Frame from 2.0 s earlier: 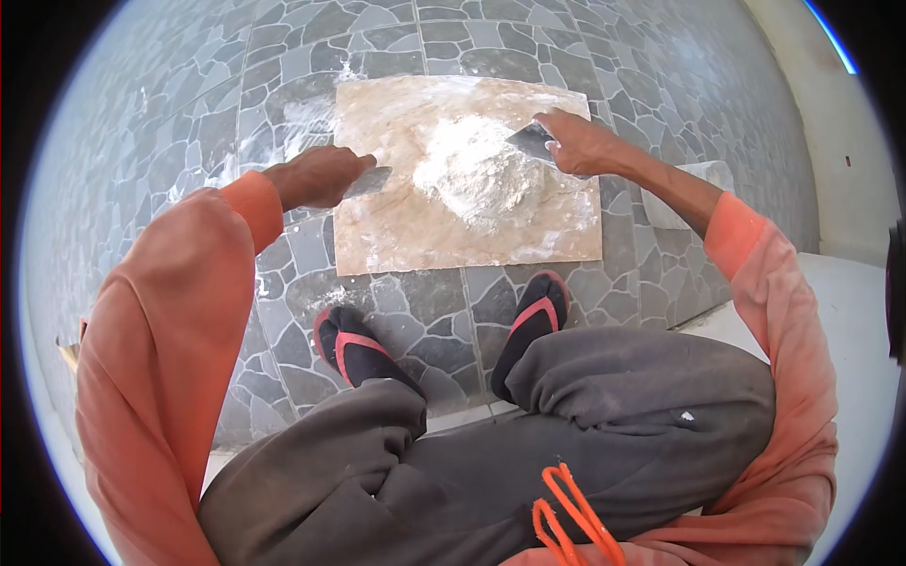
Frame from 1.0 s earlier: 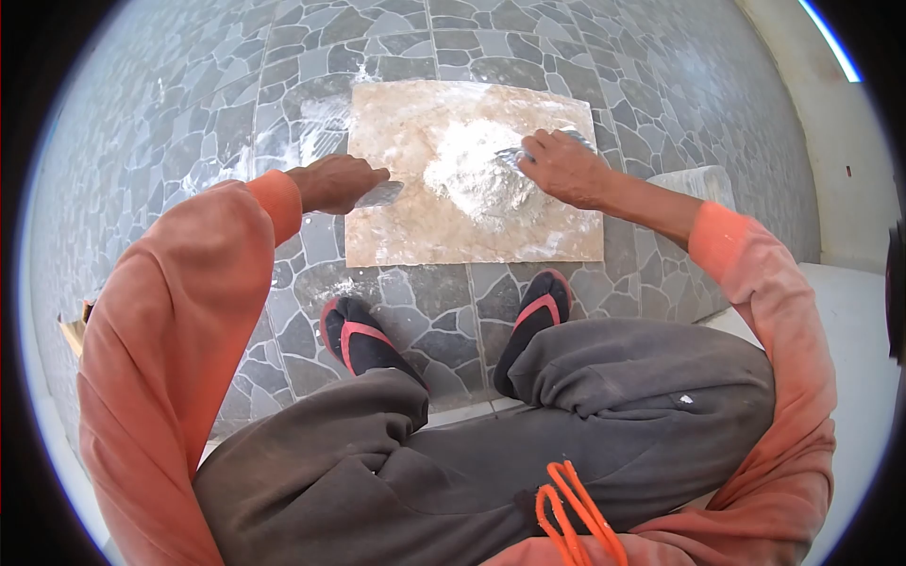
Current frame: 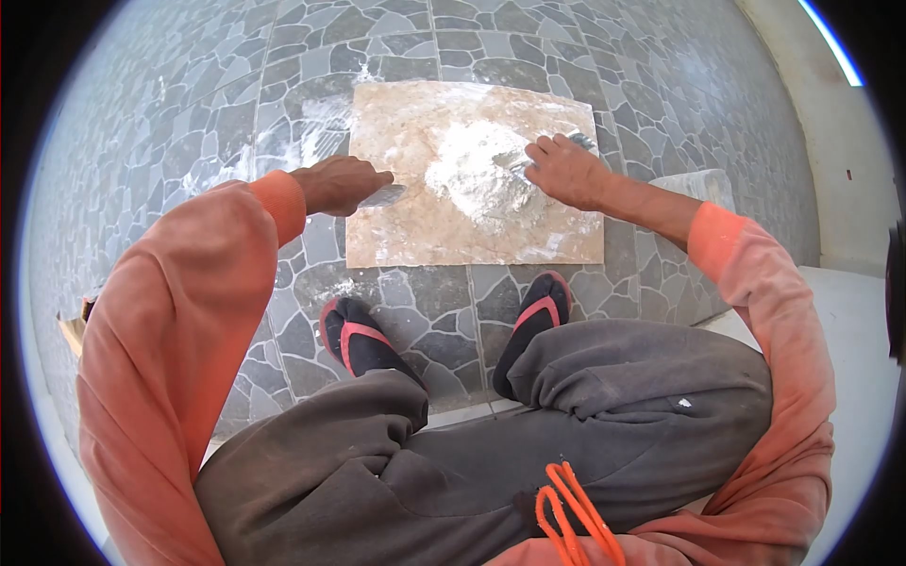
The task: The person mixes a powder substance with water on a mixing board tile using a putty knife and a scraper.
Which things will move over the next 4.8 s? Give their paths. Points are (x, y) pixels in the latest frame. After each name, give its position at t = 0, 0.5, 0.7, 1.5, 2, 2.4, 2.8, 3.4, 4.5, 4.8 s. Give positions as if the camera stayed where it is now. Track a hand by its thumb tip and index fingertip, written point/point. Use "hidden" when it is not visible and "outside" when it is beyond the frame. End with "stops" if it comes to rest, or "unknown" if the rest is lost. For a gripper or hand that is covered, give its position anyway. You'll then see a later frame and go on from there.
powder-stained metal putty knife: (521, 158) (514, 157) (515, 155) (515, 155) (584, 202) (572, 249) stops
translucent plastic water container: (691, 194) (691, 194) (691, 194) (691, 194) (691, 194) (691, 194) (692, 201) (693, 204) (579, 218) (571, 215)
left hand: (352, 191)/(378, 181) (348, 192)/(375, 183) (349, 194)/(376, 185) (348, 194)/(375, 184) (350, 192)/(371, 186) (352, 188)/(375, 182) (351, 187)/(374, 181) (339, 192)/(360, 185) (336, 182)/(359, 174) (346, 182)/(369, 173)
right hand: (547, 178)/(540, 171) (540, 173)/(537, 168) (539, 170)/(538, 166) (542, 157)/(538, 153) (597, 189)/(603, 181) (624, 211)/(632, 208) (715, 226)/(725, 218) (704, 217)/(707, 211) (601, 229)/(617, 213) (583, 220)/(607, 206)

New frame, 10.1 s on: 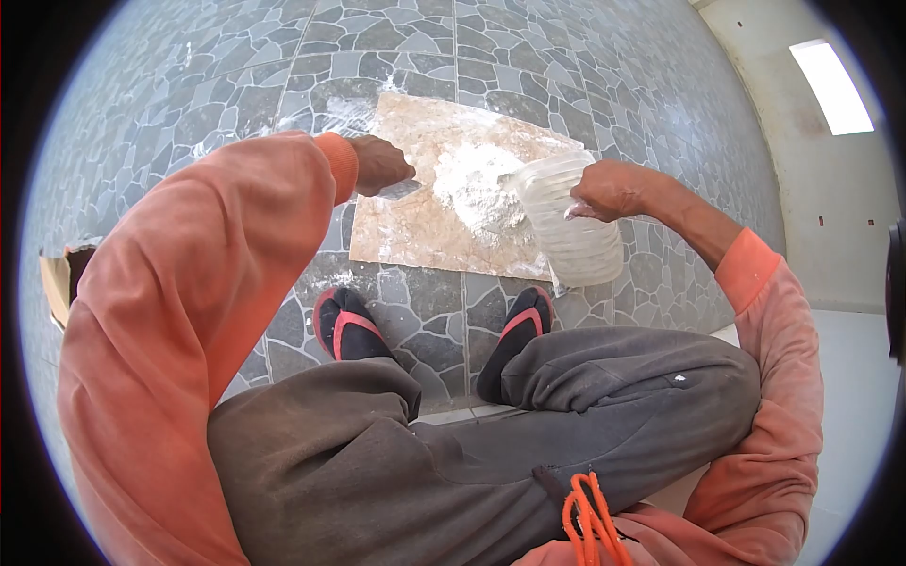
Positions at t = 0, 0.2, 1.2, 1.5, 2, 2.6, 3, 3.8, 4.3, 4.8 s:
dark gray metal scraper: (401, 188) (401, 188) (401, 190) (400, 189) (400, 189) (400, 189) (400, 190) (397, 189) (381, 171) (392, 144)
translucent plastic water container: (566, 218) (573, 217) (586, 234) (589, 237) (584, 234) (573, 230) (563, 224) (580, 210) (640, 202) (671, 238)
left hand: (373, 181)/(391, 176) (372, 181)/(390, 175) (374, 180)/(390, 176) (374, 180)/(390, 176) (374, 181)/(391, 176) (373, 181)/(392, 177) (373, 182)/(390, 177) (370, 180)/(387, 177) (355, 173)/(378, 153) (385, 137)/(392, 113)
right hand: (572, 217)/(594, 203) (576, 216)/(598, 202) (595, 240)/(614, 226) (596, 243)/(616, 228) (596, 241)/(615, 228) (580, 237)/(600, 222) (571, 232)/(593, 217) (590, 214)/(607, 201) (661, 205)/(665, 208) (686, 250)/(693, 253)

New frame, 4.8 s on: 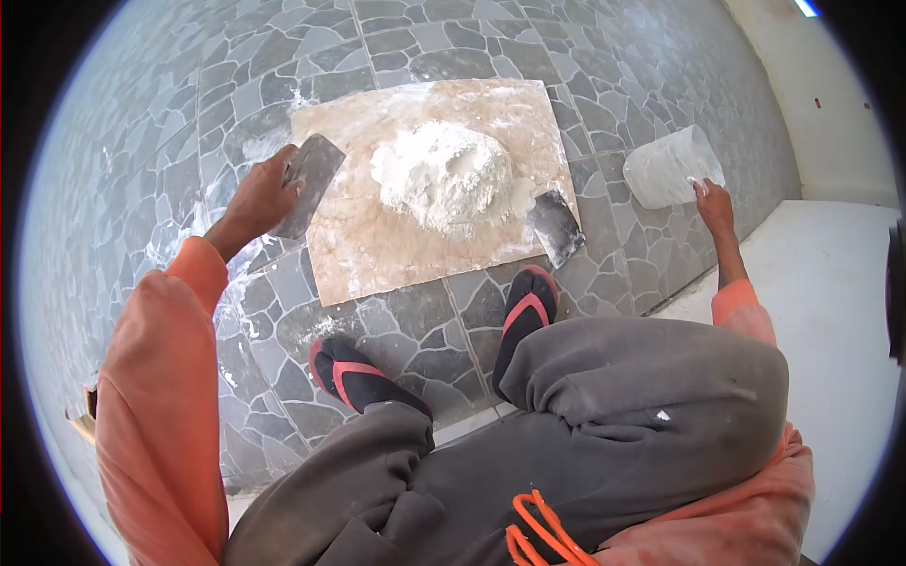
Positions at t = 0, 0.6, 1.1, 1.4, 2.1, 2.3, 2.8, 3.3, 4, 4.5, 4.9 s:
dark gray metal scraper: (307, 184) (334, 167) (343, 206) (353, 182) (357, 189) (361, 195) (356, 204) (331, 197) (330, 204) stops
powder-stained metal putty knife: (555, 228) (552, 228) (554, 230) (578, 218) (524, 197) (511, 188) (492, 172) (444, 168) (451, 154) (414, 151) (411, 138)
left hand: (295, 182)/(293, 149) (323, 165)/(319, 134) (331, 204)/(322, 181) (344, 180)/(324, 151) (348, 182)/(343, 157) (350, 188)/(344, 169) (345, 195)/(335, 174) (322, 184)/(312, 164) (321, 195)/(312, 171) stops
right hand: (692, 180)/(701, 180) (562, 220)/(592, 201) (564, 233)/(587, 219) (589, 220)/(593, 221) (530, 200)/(538, 194) (511, 193)/(519, 187) (498, 193)/(500, 178) (475, 187)/(471, 178) (457, 171)/(459, 162) (434, 166)/(438, 163) (429, 164)/(433, 157)

